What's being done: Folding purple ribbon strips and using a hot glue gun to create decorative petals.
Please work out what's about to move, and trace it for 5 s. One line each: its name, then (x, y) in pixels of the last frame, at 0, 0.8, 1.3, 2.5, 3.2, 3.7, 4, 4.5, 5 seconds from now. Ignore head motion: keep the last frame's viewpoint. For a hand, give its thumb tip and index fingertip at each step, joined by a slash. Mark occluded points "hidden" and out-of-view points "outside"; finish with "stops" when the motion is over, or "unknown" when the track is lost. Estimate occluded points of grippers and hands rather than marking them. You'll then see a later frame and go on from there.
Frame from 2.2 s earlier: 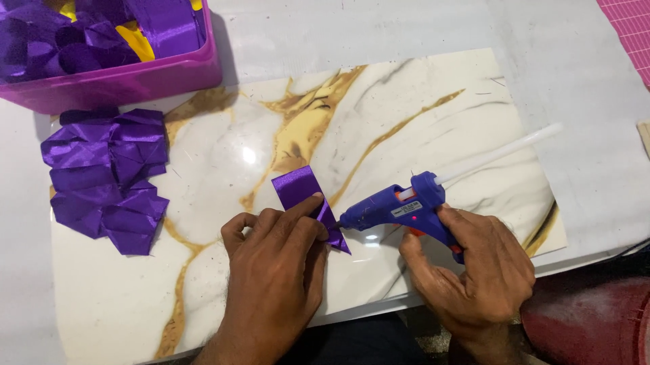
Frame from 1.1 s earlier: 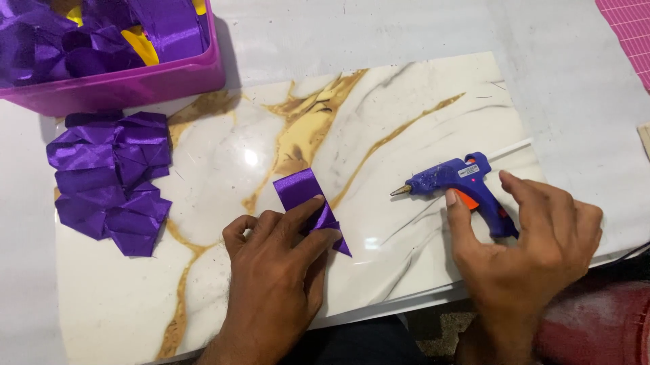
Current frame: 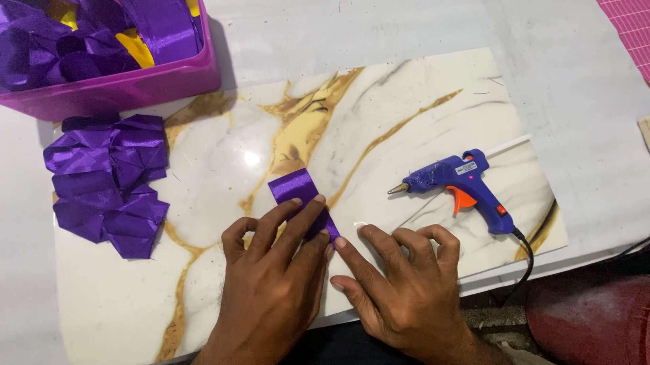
left hand: (327, 247)/(325, 238) (325, 269)/(325, 236) (327, 269)/(330, 230) (327, 273)/(328, 228) (320, 278)/(310, 237) (319, 274)/(308, 236) (334, 275)/(329, 232) (330, 275)/(316, 229) (332, 281)/(305, 227)
right hand: (333, 276)/(340, 240) (333, 275)/(339, 242) (333, 275)/(340, 242) (328, 286)/(334, 241) (312, 287)/(333, 243) (312, 292)/(333, 244) (315, 298)/(329, 243) (307, 307)/(332, 243) (308, 308)/(333, 244)

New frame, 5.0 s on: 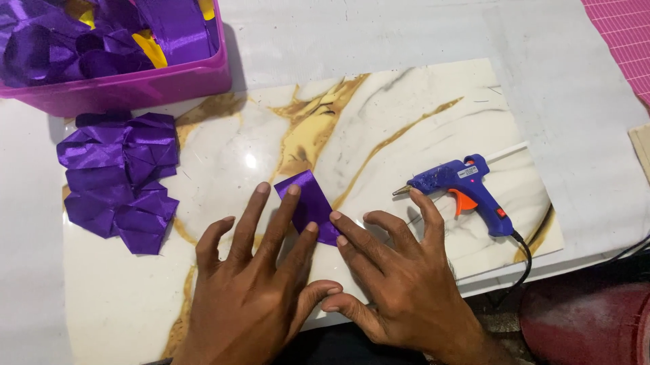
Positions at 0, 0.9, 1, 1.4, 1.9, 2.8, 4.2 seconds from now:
purple satin ribbon strip: (311, 208) (311, 208) (313, 208) (321, 213) (320, 215) (324, 214) (330, 219)
left hand: (339, 278)/(313, 225) (337, 281)/(314, 232) (338, 280)/(315, 233) (332, 286)/(327, 240) (297, 238)/(289, 222) (306, 209)/(309, 183) (322, 222)/(329, 196)
right hand: (318, 303)/(341, 241) (340, 295)/(351, 250) (348, 275)/(354, 253) (341, 274)/(344, 252) (320, 301)/(329, 242) (314, 303)/(328, 239) (315, 308)/(330, 240)

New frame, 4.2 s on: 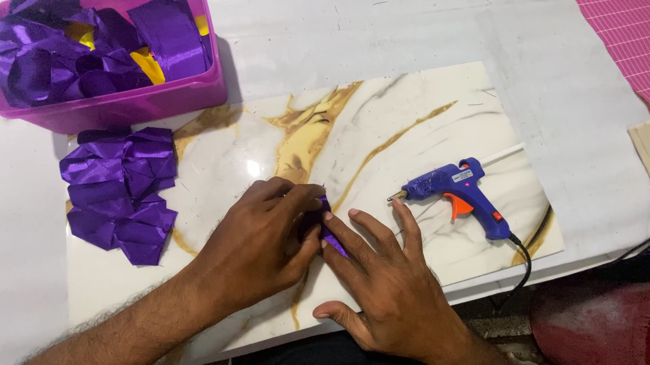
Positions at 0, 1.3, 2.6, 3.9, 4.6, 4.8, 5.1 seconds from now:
left hand: (316, 227)/(322, 201) (312, 211)/(316, 181) (308, 220)/(314, 162) (305, 217)/(312, 151) (303, 220)/(317, 153) (303, 219)/(321, 157) (303, 217)/(319, 205)
right hand: (310, 312)/(325, 244) (310, 311)/(321, 242) (301, 319)/(322, 222) (305, 279)/(307, 209) (308, 270)/(316, 198) (313, 274)/(320, 212) (314, 280)/(325, 217)

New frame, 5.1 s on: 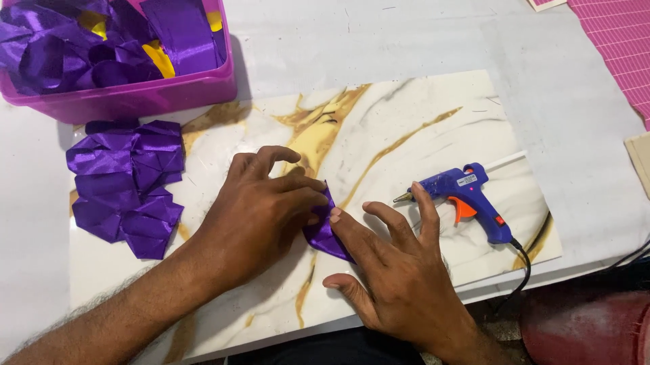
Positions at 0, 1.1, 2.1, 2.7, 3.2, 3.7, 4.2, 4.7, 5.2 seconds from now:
blue hot glue gun: (464, 187) (464, 187) (464, 187) (464, 187) (464, 187) (463, 187) (431, 193) stops
left hand: (309, 217)/(327, 204) (306, 213)/(318, 205) (299, 216)/(315, 210) (298, 220)/(329, 210) (305, 221)/(329, 209) (317, 216)/(328, 201) (321, 225)/(324, 191) (323, 221)/(320, 208) (328, 227)/(315, 210)
right hand: (322, 279)/(334, 216) (317, 285)/(335, 220) (316, 288)/(333, 224) (445, 221)/(478, 213) (448, 215)/(493, 198) (454, 204)/(487, 190) (426, 200)/(463, 195) (424, 203)/(458, 196) (423, 205)/(458, 198)

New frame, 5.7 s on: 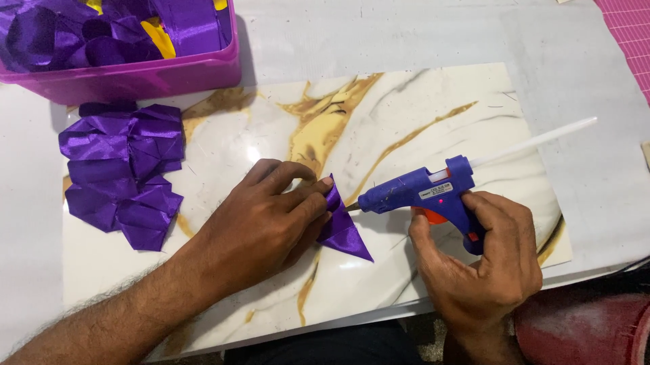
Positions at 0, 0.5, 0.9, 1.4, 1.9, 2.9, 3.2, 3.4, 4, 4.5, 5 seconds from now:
blue hot glue gun: (437, 193) (421, 189) (419, 192) (416, 191) (419, 194) (417, 191) (416, 193) (414, 192) (495, 178) (483, 183) (483, 183)
left hand: (329, 211)/(328, 194) (328, 209)/(328, 192) (326, 209)/(327, 191) (327, 210)/(327, 191) (325, 210)/(329, 188) (326, 210)/(327, 189) (325, 211)/(328, 190) (325, 210)/(329, 187) (326, 223)/(321, 214) (326, 223)/(318, 218) (317, 228)/(323, 213)
right hand: (430, 203)/(468, 197) (413, 194)/(452, 195) (416, 198)/(450, 199) (418, 199)/(447, 197) (426, 202)/(450, 202) (424, 198)/(447, 197) (423, 200)/(446, 202) (419, 200)/(444, 201) (481, 193)/(518, 185) (452, 208)/(487, 189) (345, 255)/(339, 205)

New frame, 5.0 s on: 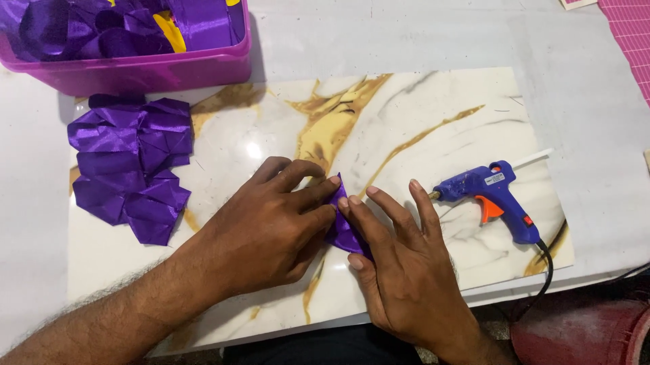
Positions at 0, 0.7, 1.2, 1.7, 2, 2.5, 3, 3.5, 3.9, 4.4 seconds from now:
left hand: (326, 227)/(333, 213) (313, 229)/(324, 212) (333, 212)/(335, 199) (318, 219)/(329, 211) (322, 213)/(341, 193) (324, 212)/(340, 197) (322, 213)/(337, 197) (326, 211)/(342, 199) (320, 217)/(333, 201) (319, 218)/(334, 200)
right hand: (354, 254)/(349, 204) (354, 249)/(349, 203) (351, 251)/(348, 202) (351, 249)/(349, 203) (349, 248)/(349, 202) (348, 249)/(348, 204) (352, 252)/(356, 204) (343, 253)/(348, 203) (342, 255)/(346, 203) (332, 263)/(342, 201)

